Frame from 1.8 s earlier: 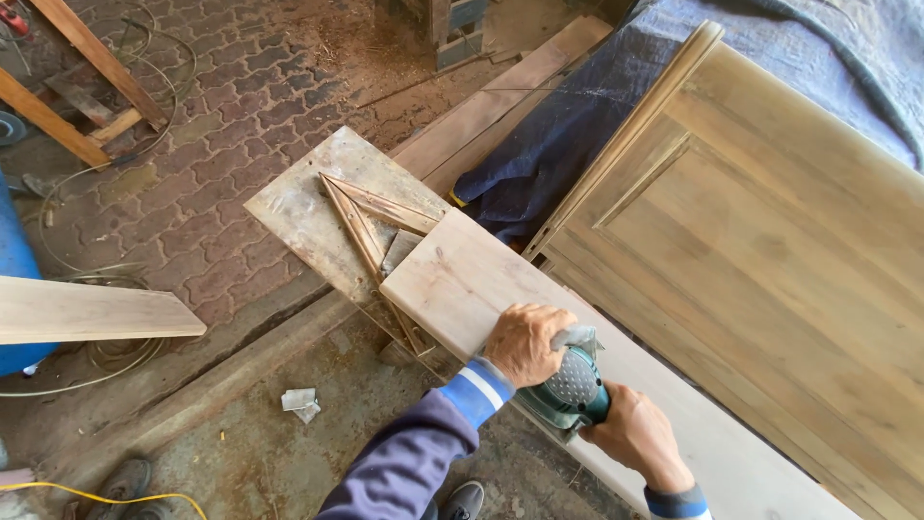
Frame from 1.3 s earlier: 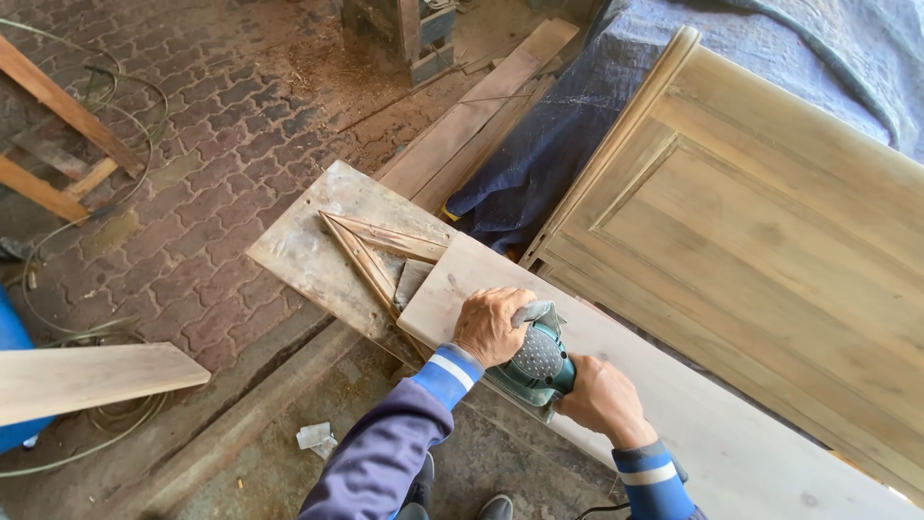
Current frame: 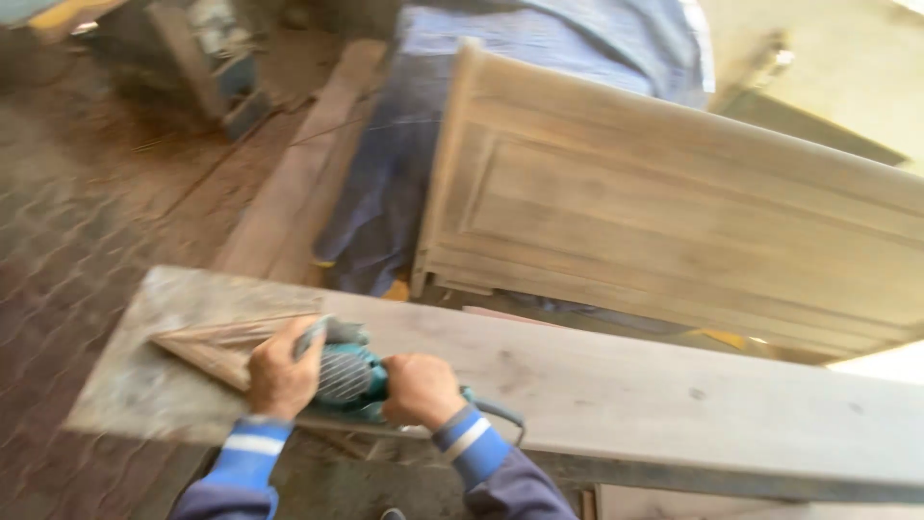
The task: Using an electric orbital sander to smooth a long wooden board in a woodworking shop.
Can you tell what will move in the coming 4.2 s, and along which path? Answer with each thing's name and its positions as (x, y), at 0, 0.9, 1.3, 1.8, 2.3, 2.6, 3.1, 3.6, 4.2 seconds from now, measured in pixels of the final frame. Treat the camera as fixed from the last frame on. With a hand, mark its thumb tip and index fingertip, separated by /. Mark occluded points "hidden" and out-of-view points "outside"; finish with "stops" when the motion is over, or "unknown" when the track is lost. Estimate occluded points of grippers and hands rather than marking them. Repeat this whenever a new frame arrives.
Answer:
teal electric orbital sander: (341, 378) (716, 408) (742, 396) (724, 388) (692, 380) (669, 373) (630, 369) (591, 364) (529, 353)
left hand: (325, 332)/(324, 320) (696, 370)/(702, 359) (746, 366)/(741, 356) (725, 358)/(721, 346) (686, 349)/(682, 344) (662, 341)/(659, 336) (619, 338)/(614, 331) (582, 327)/(578, 322) (513, 309)/(511, 305)
right hand: (402, 401)/(393, 381) (746, 445)/(733, 414) (772, 410)/(744, 384) (751, 403)/(728, 375) (717, 408)/(698, 375) (697, 406)/(680, 373) (663, 402)/(650, 375) (622, 394)/(614, 368) (561, 380)/(554, 356)

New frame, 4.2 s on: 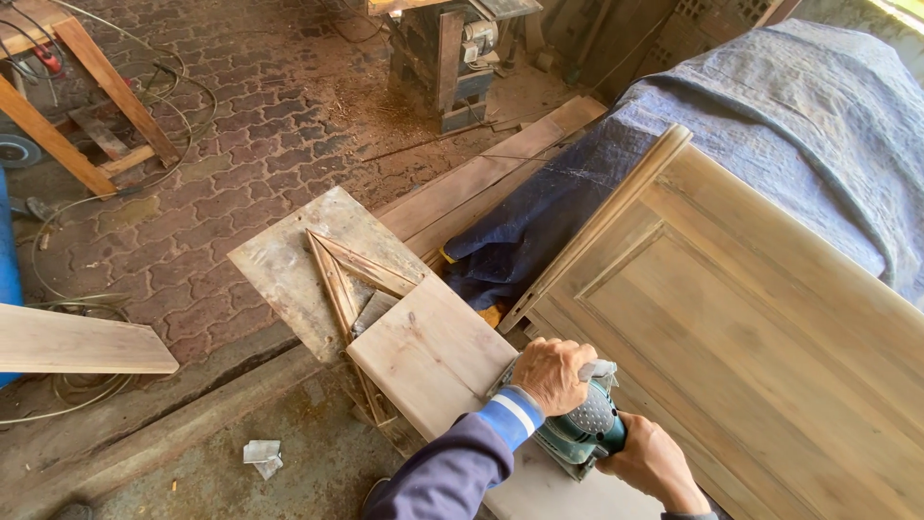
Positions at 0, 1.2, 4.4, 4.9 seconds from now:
teal electric orbital sander: (580, 419) (463, 295) (681, 502) (637, 457)
left hand: (584, 368)/(584, 364) (464, 252)/(464, 242) (682, 463)/(671, 461) (628, 415)/(628, 400)
right hand: (600, 465)/(605, 439) (484, 333)/(487, 312) unknown

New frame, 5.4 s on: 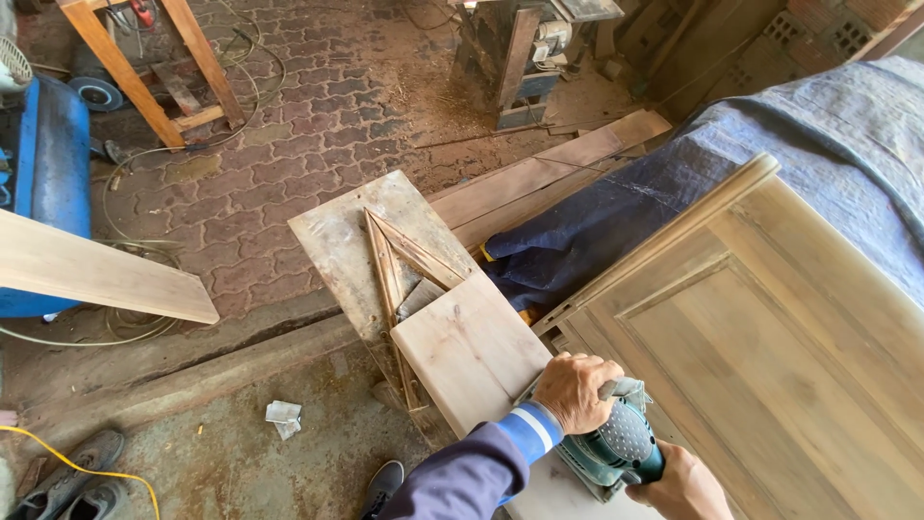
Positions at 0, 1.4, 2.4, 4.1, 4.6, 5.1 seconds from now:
teal electric orbital sander: (612, 438) (496, 301) (492, 306) outside outside (611, 499)
left hand: (610, 394)/(616, 378) (496, 256)/(498, 246) (497, 256)/(494, 251) outside outside (625, 479)/(626, 460)
right hand: (631, 491)/(639, 460) (510, 347)/(521, 324) (510, 352)/(517, 329) unknown

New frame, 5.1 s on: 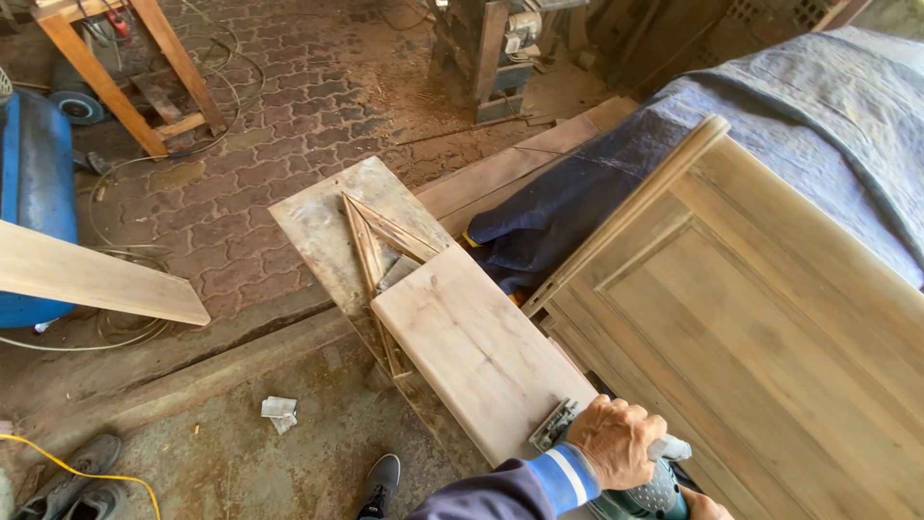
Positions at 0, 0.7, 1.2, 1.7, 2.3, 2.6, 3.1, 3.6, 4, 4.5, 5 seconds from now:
teal electric orbital sander: (635, 480) (556, 373) (477, 305) (464, 297) (450, 304) (447, 311) (469, 302) (502, 296) (510, 292) (474, 264) (496, 289)
left hand: (650, 454)/(649, 435) (560, 331)/(560, 322) (482, 260)/(484, 256) (471, 252)/(472, 244) (462, 262)/(462, 252) (457, 271)/(455, 260) (479, 261)/(475, 252) (515, 256)/(515, 245) (524, 249)/(525, 240) (488, 225)/(487, 218) (513, 249)/(509, 243)
right hand: (677, 512)/(676, 476) (568, 416)/(580, 393) (490, 343)/(503, 324) (479, 335)/(492, 320) (463, 345)/(474, 327) (459, 349)/(471, 330) (479, 345)/(494, 328) (509, 337)/(521, 325) (516, 331)/(528, 319) (484, 302)/(494, 286) (505, 330)/(517, 317)

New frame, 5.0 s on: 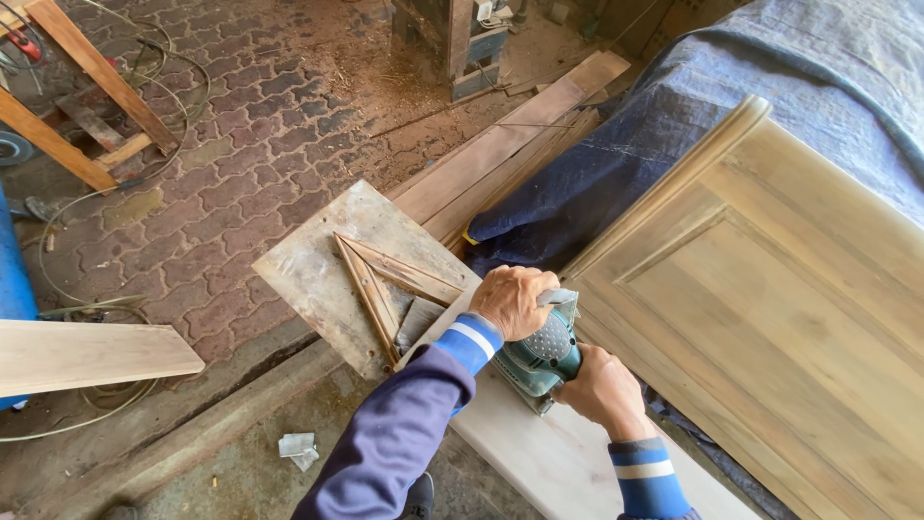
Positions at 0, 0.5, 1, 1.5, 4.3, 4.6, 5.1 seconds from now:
teal electric orbital sander: (540, 348) (638, 452) (661, 481) (601, 437) (696, 499) (640, 442) (567, 368)
left hand: (554, 301)/(549, 294) (650, 399)/(644, 392) (674, 441)/(669, 432) (604, 382)/(602, 375) (709, 449)/(705, 440) (652, 393)/(648, 387) (574, 320)/(569, 308)
right hand: (556, 395)/(565, 375) (653, 502)/(658, 473) outside/(681, 495) (618, 483)/(623, 452) unknown

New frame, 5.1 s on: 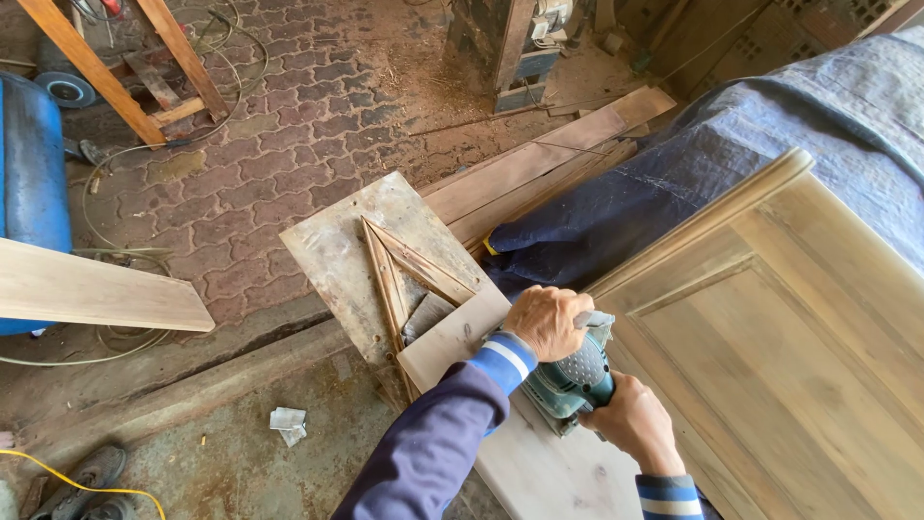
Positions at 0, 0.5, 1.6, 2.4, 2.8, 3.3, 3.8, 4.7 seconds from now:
teal electric orbital sander: (572, 371) (530, 311) (546, 329) (526, 305) (580, 389) (628, 460) (549, 366) (568, 361)
left hand: (586, 325)/(583, 312) (545, 267)/(541, 256) (560, 282)/(554, 275) (540, 256)/(535, 249) (596, 342)/(592, 328) (633, 415)/(629, 406) (560, 314)/(556, 306) (582, 311)/(577, 302)
right hand: (583, 416)/(593, 398) (542, 358)/(553, 339) (554, 373)/(567, 353) (535, 347)/(546, 326) (593, 432)/(605, 411) (643, 511)/(652, 471) (563, 409)/(577, 391) (577, 404)/(589, 389)

